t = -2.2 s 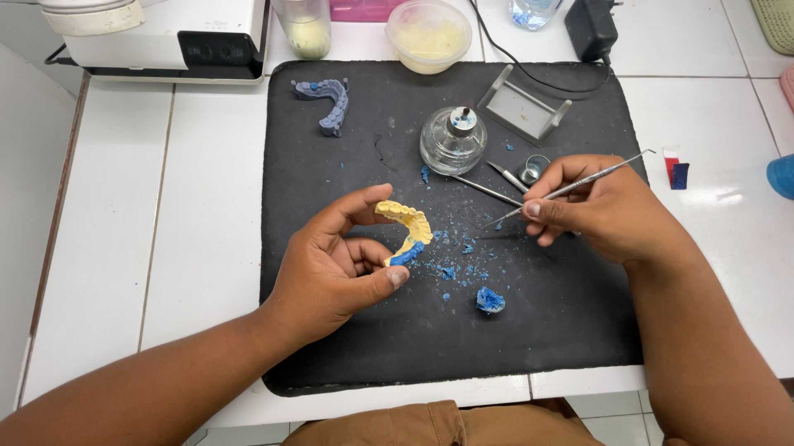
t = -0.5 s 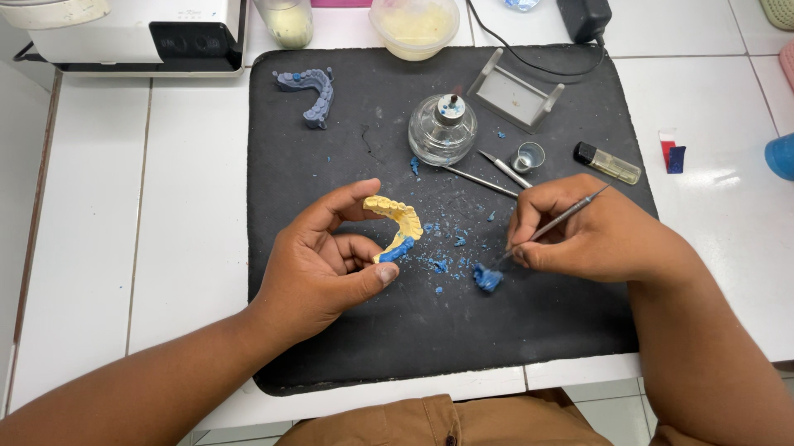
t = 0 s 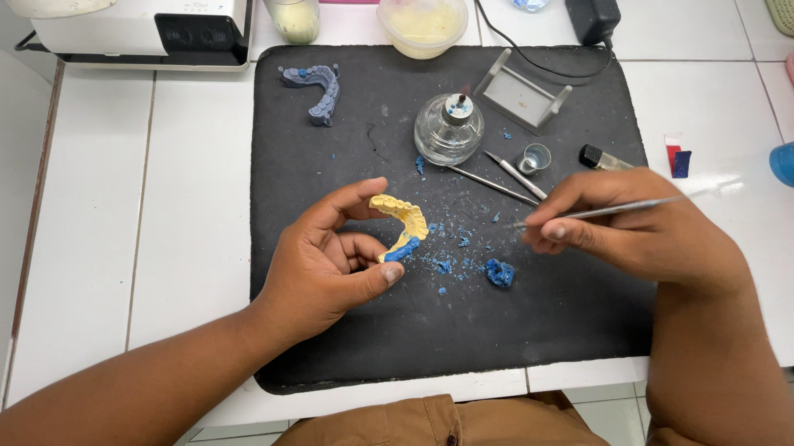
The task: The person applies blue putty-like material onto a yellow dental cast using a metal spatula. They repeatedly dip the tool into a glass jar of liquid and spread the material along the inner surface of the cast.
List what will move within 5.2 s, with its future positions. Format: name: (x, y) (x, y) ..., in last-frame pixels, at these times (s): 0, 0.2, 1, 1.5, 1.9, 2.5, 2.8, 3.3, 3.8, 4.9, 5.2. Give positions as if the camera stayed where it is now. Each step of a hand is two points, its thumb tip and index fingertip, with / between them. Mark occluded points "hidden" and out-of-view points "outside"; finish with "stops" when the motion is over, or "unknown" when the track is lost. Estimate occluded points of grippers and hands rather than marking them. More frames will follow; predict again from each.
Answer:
double-ended metal spatula: (620, 208) (529, 246) (506, 235) (500, 243) (607, 214) (544, 156) (537, 156) stops
lump of blue wax: (499, 273) (499, 273) (477, 259) stops
right hand: (549, 234)/(542, 227) (516, 305)/(520, 271) (484, 277)/(498, 257) (483, 278)/(499, 266) (594, 207)/(540, 204) (529, 157)/(524, 141) (516, 155)/(507, 138) (519, 154)/(509, 138) (519, 155)/(508, 141) stops

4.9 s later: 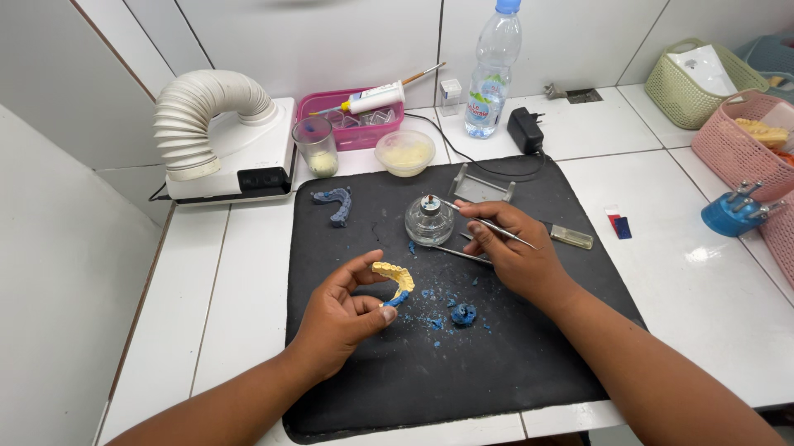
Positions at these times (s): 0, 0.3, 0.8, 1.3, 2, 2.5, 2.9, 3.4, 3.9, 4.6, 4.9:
double-ended metal spatula: (488, 223) (489, 222) (491, 224) (505, 224) (524, 254) (517, 259) (529, 224) (491, 203) (485, 208) (498, 237) (492, 268)
right hand: (473, 225)/(464, 213) (474, 226)/(465, 213) (474, 227)/(465, 213) (484, 227)/(474, 220) (509, 271)/(504, 275) (507, 273)/(500, 275) (511, 227)/(505, 228) (477, 204)/(469, 197) (472, 209)/(465, 201) (490, 240)/(486, 227) (468, 274)/(472, 272)

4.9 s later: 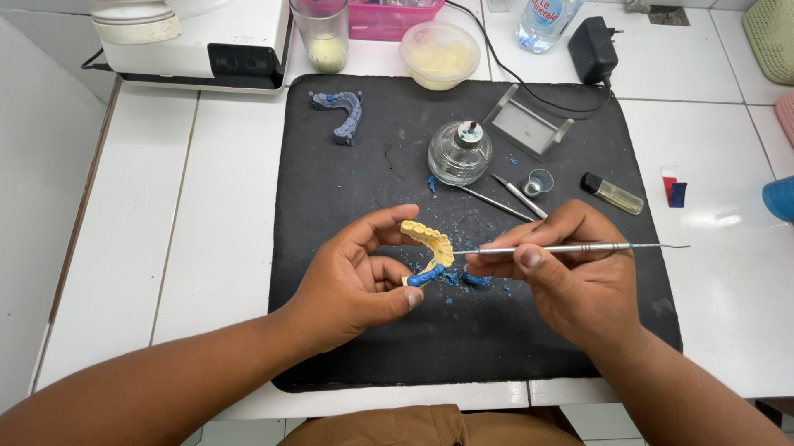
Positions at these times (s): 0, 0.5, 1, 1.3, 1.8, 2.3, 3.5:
yellow dental cast with blue wax: (438, 249) (440, 258) (441, 260) (443, 260) (442, 273) stops
double-ended metal spatula: (568, 249) (565, 269) (568, 279) (569, 277) (574, 278) (577, 283) (578, 288)
left hand: (413, 292)/(414, 213) (418, 302)/(423, 220) (417, 304)/(424, 221) (415, 302)/(423, 222) (415, 299)/(428, 241) stops
right hand: (533, 252)/(537, 249) (512, 271)/(531, 273) (510, 277)/(526, 281) (513, 277)/(529, 278) (525, 274)/(533, 274) (523, 279)/(534, 281) (518, 287)/(534, 288)

